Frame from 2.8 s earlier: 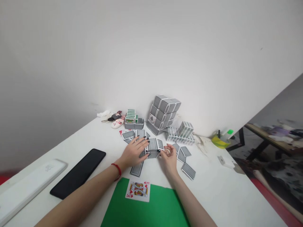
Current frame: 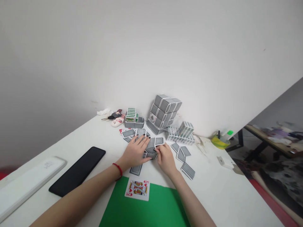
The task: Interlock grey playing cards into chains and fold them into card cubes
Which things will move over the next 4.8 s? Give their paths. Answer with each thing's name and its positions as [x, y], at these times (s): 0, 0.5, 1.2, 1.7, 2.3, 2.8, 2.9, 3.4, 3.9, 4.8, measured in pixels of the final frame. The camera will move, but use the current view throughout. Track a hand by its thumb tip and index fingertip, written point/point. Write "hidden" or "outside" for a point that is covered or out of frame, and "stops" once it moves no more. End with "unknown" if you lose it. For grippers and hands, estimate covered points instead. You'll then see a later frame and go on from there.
left hand: [151, 158]/[151, 141] [148, 153]/[152, 141] [147, 152]/[152, 141] [151, 157]/[152, 141] stops

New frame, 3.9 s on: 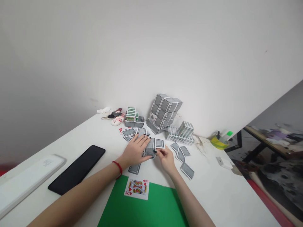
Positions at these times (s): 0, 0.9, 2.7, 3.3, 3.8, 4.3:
left hand: [151, 156]/[151, 140] [150, 157]/[151, 144] [131, 137]/[131, 130] [139, 140]/[138, 131] [144, 156]/[151, 146] [144, 154]/[150, 149]
right hand: [156, 151]/[155, 154] [156, 151]/[154, 152] [150, 157]/[164, 139] [146, 154]/[161, 139] [152, 157]/[164, 139] [152, 158]/[151, 147]

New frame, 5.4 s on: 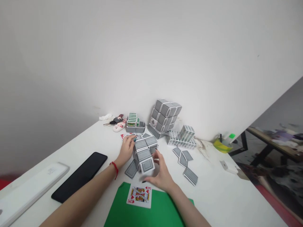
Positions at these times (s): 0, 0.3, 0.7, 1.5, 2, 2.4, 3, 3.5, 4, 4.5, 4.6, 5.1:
partly built block of grey card cubes: [145, 153] [145, 154] [145, 156] [145, 156] [145, 156] [146, 159] [145, 159] [147, 161] [148, 160] stops
right hand: [145, 178]/[156, 151] [157, 161]/[160, 148] [157, 158]/[154, 149] [161, 151]/[160, 144] [160, 151]/[157, 145] [157, 151]/[157, 144] [159, 155]/[156, 148] [143, 182]/[140, 166] [143, 183]/[143, 167] [148, 174]/[145, 164] [147, 175]/[145, 165] [151, 167]/[147, 167]

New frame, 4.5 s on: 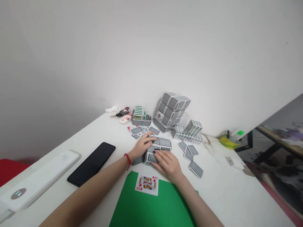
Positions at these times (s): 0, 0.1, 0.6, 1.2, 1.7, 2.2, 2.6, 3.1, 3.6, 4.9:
partly built block of grey card cubes: [156, 150] [156, 150] [157, 150] [160, 141] [160, 140] [161, 138] stops
left hand: [151, 142]/[157, 141] [151, 143]/[157, 141] [153, 144]/[157, 143] [152, 147]/[153, 146] [155, 150]/[154, 148] [156, 144]/[156, 146] [155, 143]/[153, 145] [155, 147]/[158, 139] [154, 148]/[158, 140] [151, 141]/[158, 138]
right hand: [155, 165]/[153, 155] [154, 166]/[153, 156] [158, 159]/[155, 158] [162, 151]/[160, 150] [163, 151]/[162, 147] [165, 145]/[164, 143] [165, 144]/[163, 144] [161, 149]/[162, 138] [161, 148]/[159, 140] [166, 145]/[159, 141]

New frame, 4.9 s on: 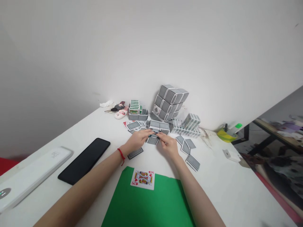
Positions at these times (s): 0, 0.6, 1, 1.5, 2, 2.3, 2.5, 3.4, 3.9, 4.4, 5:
left hand: [147, 136]/[154, 133] [147, 137]/[155, 135] [149, 138]/[151, 136] [149, 138]/[149, 141] [150, 138]/[149, 140] [150, 138]/[149, 136] [152, 140]/[154, 132] [153, 138]/[156, 136] [153, 137]/[156, 137] [154, 139]/[157, 136] [151, 137]/[157, 136]
right hand: [162, 139]/[155, 136] [162, 141]/[155, 136] [161, 139]/[160, 141] [160, 139]/[158, 142] [160, 138]/[159, 141] [160, 139]/[160, 142] [159, 140]/[159, 142] [160, 138]/[159, 140] stops

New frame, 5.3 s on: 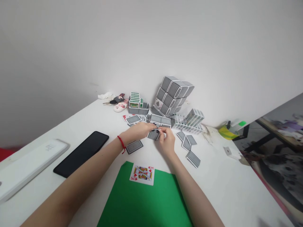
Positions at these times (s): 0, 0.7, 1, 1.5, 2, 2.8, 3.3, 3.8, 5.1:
left hand: [150, 130]/[158, 130] [150, 129]/[156, 130] [151, 129]/[155, 129] [150, 129]/[155, 130] [151, 131]/[156, 131] [153, 132]/[157, 129] [152, 132]/[157, 130] [152, 132]/[157, 130] [153, 143]/[152, 115]

